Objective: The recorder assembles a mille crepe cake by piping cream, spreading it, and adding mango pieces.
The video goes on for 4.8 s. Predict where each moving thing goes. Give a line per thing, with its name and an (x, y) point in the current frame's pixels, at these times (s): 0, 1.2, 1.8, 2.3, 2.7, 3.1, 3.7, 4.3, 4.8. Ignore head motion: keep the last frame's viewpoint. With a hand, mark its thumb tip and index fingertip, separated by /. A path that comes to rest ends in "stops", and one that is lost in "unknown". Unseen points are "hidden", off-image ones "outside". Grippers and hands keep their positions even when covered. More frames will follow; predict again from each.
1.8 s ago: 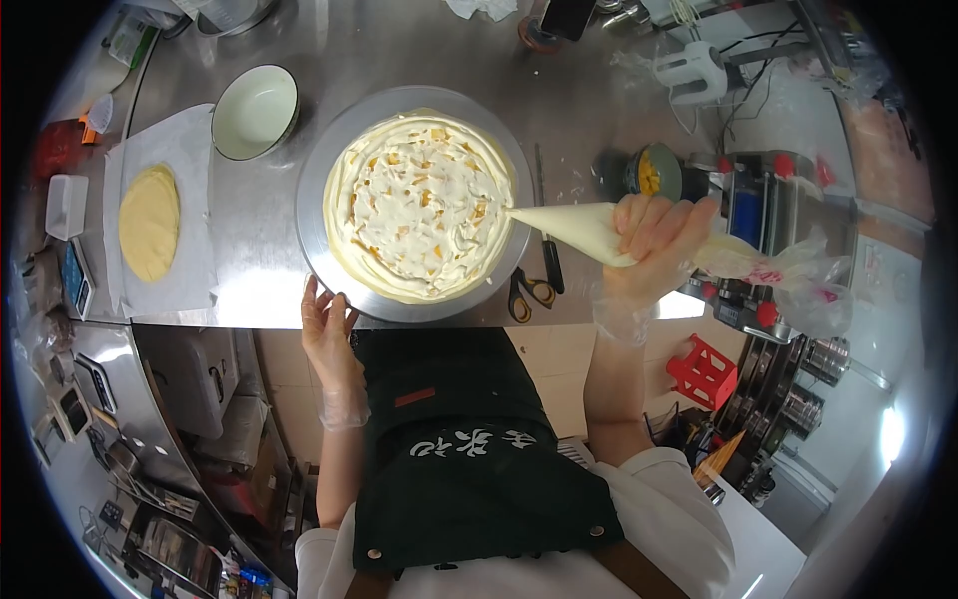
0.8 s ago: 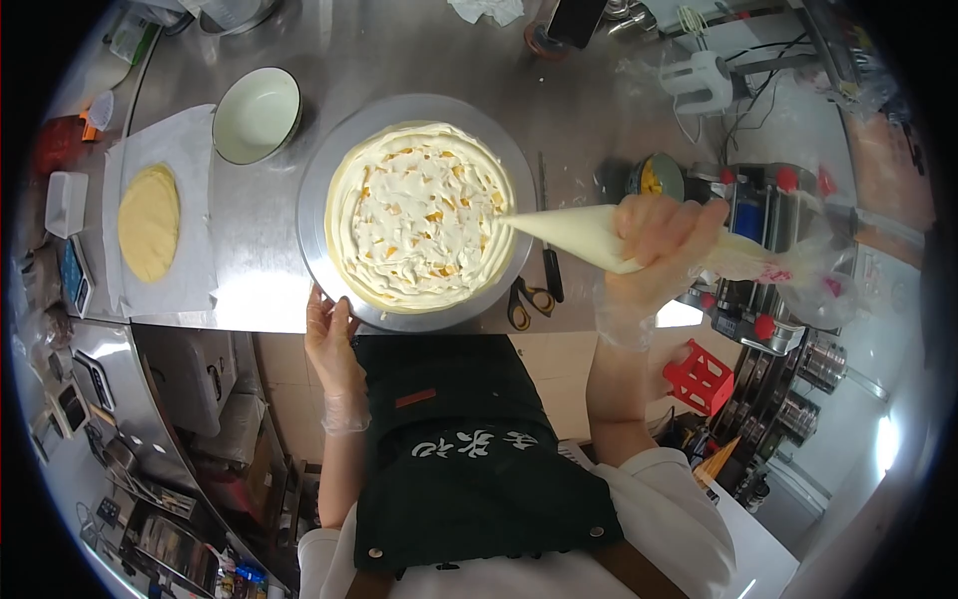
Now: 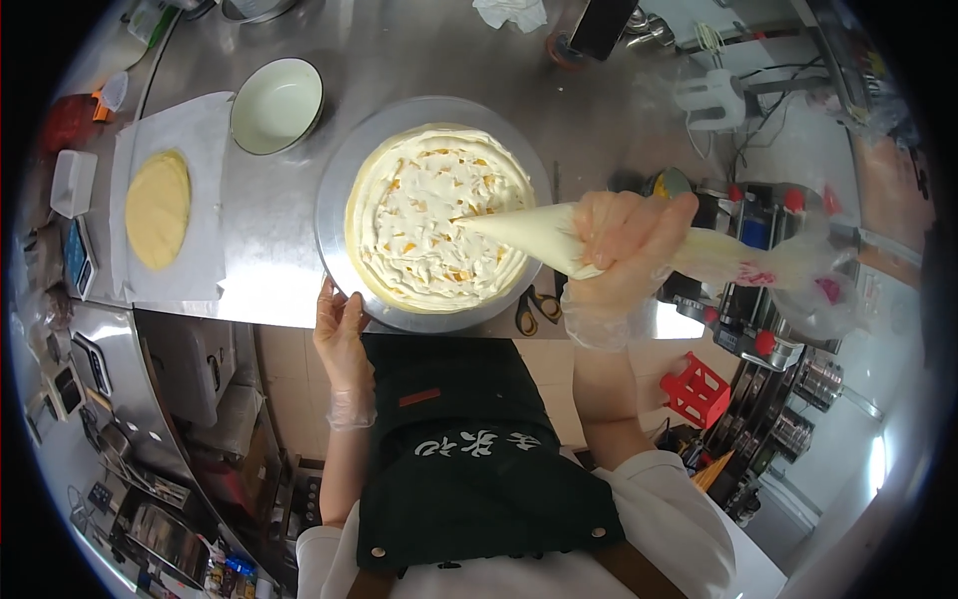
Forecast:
piping bag of cream: (606, 240) (625, 202) (624, 233) (639, 238) stops
black-handled metal spatula: (562, 256) (562, 256) (562, 256) (589, 236) (502, 273) (495, 259) (491, 234) (494, 270) (513, 260)
metal turntable with crepe cake: (436, 216) (431, 214) (408, 212) (417, 208) (428, 205) stops
left hand: (352, 298)/(334, 276) (351, 295)/(331, 272) (320, 312)/(312, 296) (320, 271)/(306, 249) (335, 274)/(319, 251) (338, 282)/(322, 255) (331, 269)/(315, 240) (335, 276)/(318, 248) (410, 322)/(400, 307)
right hand: (692, 199)/(642, 249) (704, 159)/(665, 197) (621, 252)/(613, 246) (579, 301)/(586, 265) (550, 329)/(539, 298) (560, 306)/(543, 274) (562, 271)/(536, 239) (568, 309)/(548, 279) (557, 331)/(547, 301)

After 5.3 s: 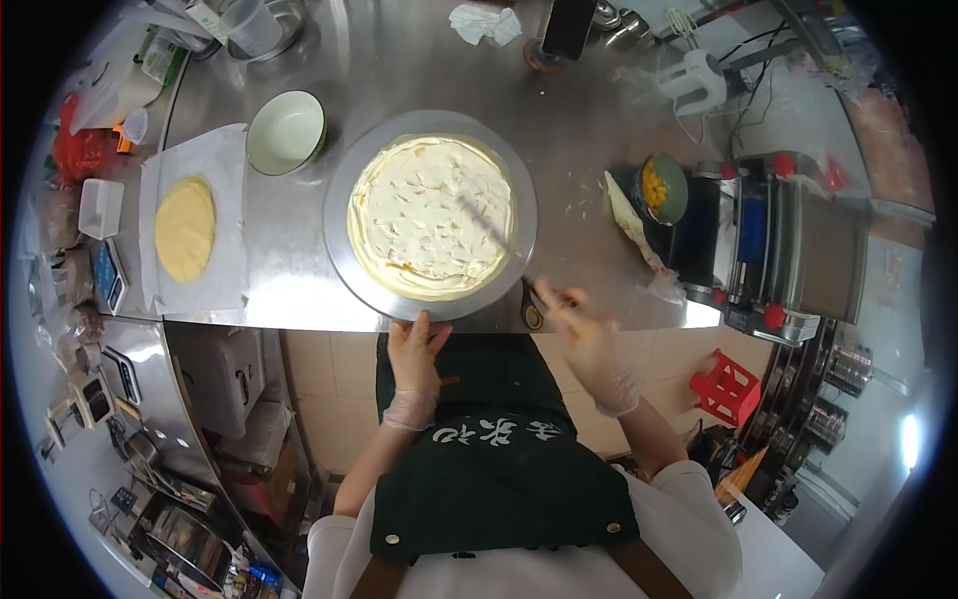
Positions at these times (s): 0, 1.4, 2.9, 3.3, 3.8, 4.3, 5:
black-handled metal spatula: (503, 244) (514, 249) (490, 263) (487, 261) (454, 278) (495, 209) (476, 250)
left hand: (426, 315)/(426, 308) (443, 316)/(444, 311) (450, 315)/(456, 308) (445, 313)/(450, 304) (438, 314)/(443, 305) (418, 312)/(425, 313) (367, 289)/(373, 289)
right hand: (554, 321)/(536, 289) (545, 336)/(532, 303) (539, 339)/(526, 306) (528, 340)/(514, 308) (532, 324)/(510, 289) (534, 289)/(509, 252) (546, 315)/(525, 278)

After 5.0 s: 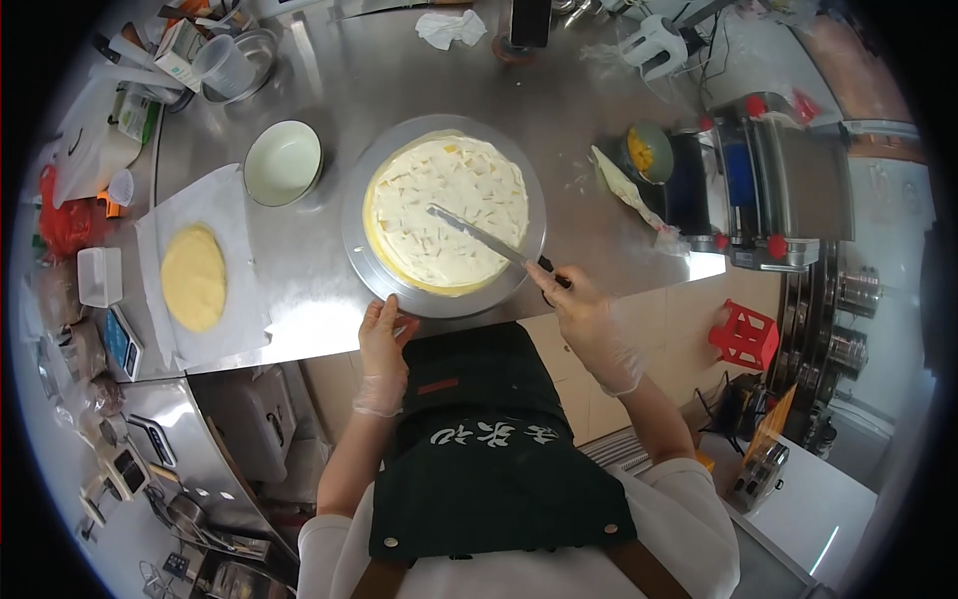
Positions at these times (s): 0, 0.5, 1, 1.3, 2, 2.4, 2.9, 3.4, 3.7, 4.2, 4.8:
black-handled metal spatula: (491, 241) (594, 187) (652, 148) hidden hidden hidden hidden hidden hidden hidden hidden
metal turntable with crepe cake: (446, 214) (441, 193) stops
left hand: (392, 300)/(397, 300) (366, 315)/(366, 302) (346, 328)/(344, 317) (305, 323)/(309, 321) (220, 342)/(220, 343) (197, 331)/(197, 331) (172, 301)/(170, 301) (177, 304)/(168, 302) (182, 313)/(173, 313) (186, 308)/(174, 309) (190, 302)/(174, 303)
right hand: (569, 289)/(545, 257) (606, 230)/(608, 206) (662, 167)/(663, 151) (562, 178)/(566, 162) (197, 243)/(186, 227) (183, 256)/(170, 252) (181, 257)/(169, 257) (178, 262)/(162, 257) (176, 288)/(159, 289) stops

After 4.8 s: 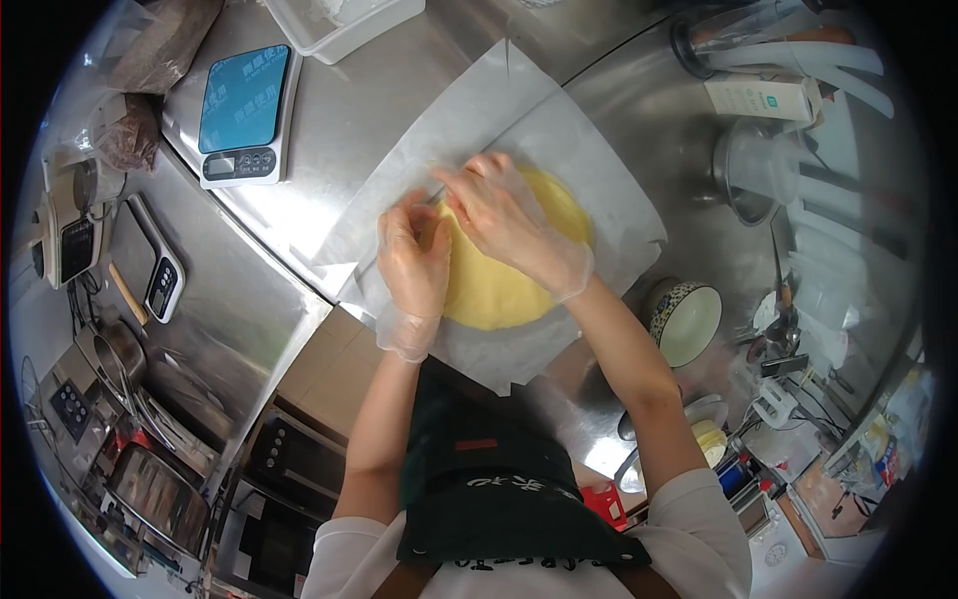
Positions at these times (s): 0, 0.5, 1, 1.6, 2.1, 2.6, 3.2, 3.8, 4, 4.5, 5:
thin yellow crepe: (500, 264) (500, 264) (498, 262) (505, 259) (497, 262) (501, 252) (523, 272) (597, 348) (656, 448) (718, 529) (734, 516)
left hand: (443, 226)/(421, 196) (441, 221)/(418, 185) (444, 228)/(418, 188) (465, 238)/(441, 199) (460, 285)/(457, 277) (457, 266)/(439, 252) (495, 324)/(499, 315) (560, 394)/(562, 383) (609, 450)/(629, 420) (733, 528)/(736, 524) (760, 524)/(764, 521)
right hand: (466, 204)/(441, 171) (483, 205)/(463, 170) (464, 206)/(436, 181) (481, 216)/(472, 209) (523, 253)/(517, 249) (486, 211)/(491, 204) (570, 258)/(558, 251) (656, 365)/(654, 353) (712, 488)/(706, 476) (741, 559)/(743, 550) (735, 548)/(737, 541)

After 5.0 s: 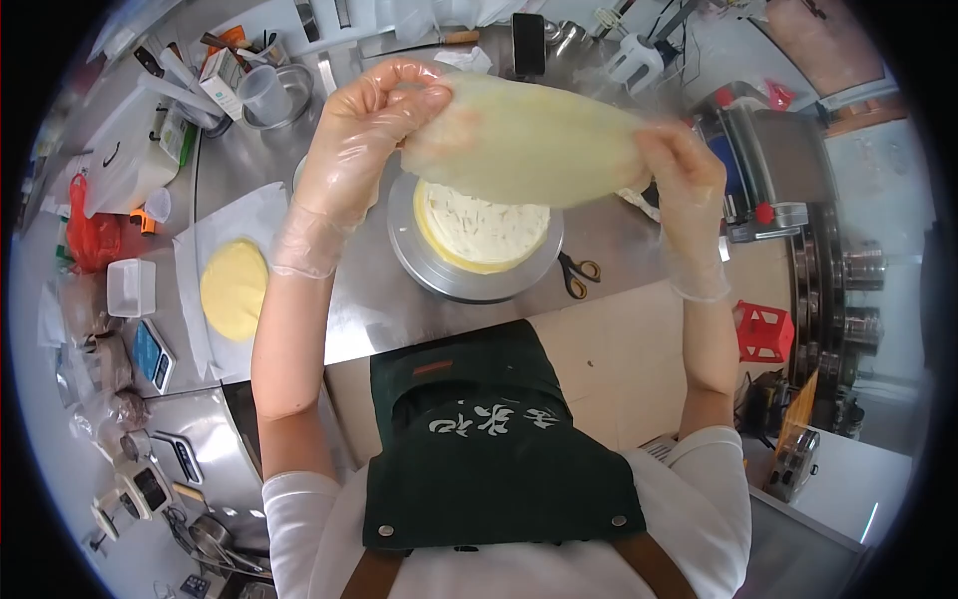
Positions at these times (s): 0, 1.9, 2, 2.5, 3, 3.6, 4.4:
metal turntable with crepe cake: (477, 228) (477, 228) (477, 228) (477, 228) (477, 228) (483, 208) (476, 209)
thin yellow crepe: (527, 142) (488, 185) (489, 172) (488, 159) (486, 171) (493, 187) (478, 196)
left hand: (437, 97)/(442, 88) (437, 168)/(441, 161) (438, 176)/(444, 164) (430, 178)/(449, 163) (451, 208)/(466, 176) (464, 241)/(471, 185) (456, 294)/(453, 230)
right hand: (640, 139)/(629, 135) (552, 184)/(548, 176) (548, 185)/(541, 176) (536, 183)/(526, 171) (547, 235)/(539, 211) (550, 276)/(543, 245) (531, 285)/(520, 244)

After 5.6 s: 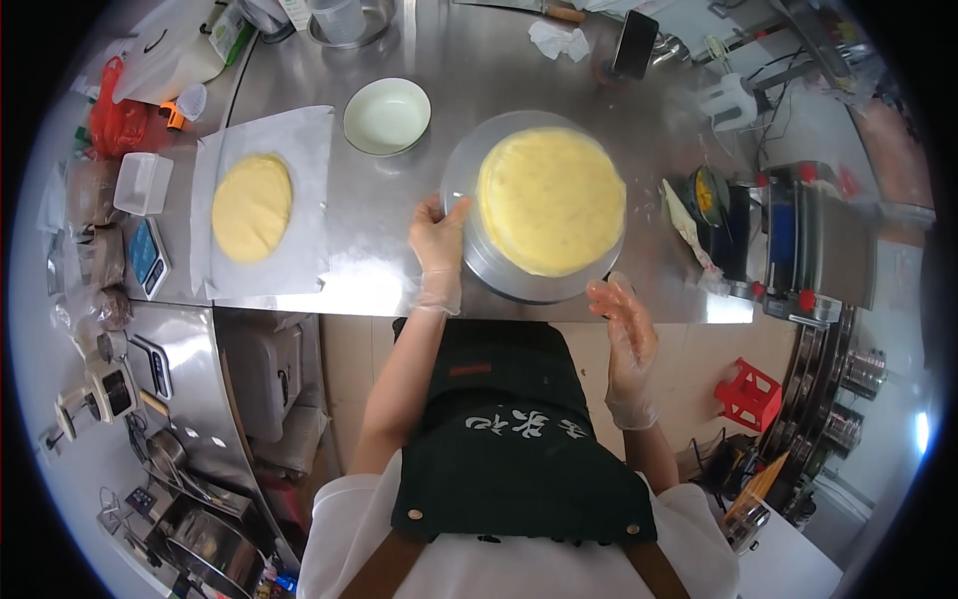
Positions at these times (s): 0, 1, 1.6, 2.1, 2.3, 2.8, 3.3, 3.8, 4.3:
black and yellow scissors: (612, 280) (612, 280) (612, 280) (617, 264) (627, 252) (626, 240) hidden hidden hidden
left hand: (466, 202)/(442, 201) (396, 157)/(413, 177) (431, 306)/(437, 307) (490, 356)/(494, 355) (512, 368)/(515, 367) (563, 343)/(560, 344) (659, 366)/(652, 364) (740, 383)/(736, 380) (736, 479)/(732, 477)
right hand: (613, 319)/(615, 281) (532, 370)/(535, 340) (583, 356)/(566, 335) (608, 284)/(620, 281) (620, 272)/(631, 270) (593, 462)/(587, 458) (693, 562)/(689, 567) (712, 578)/(712, 580) (711, 573)/(709, 574)

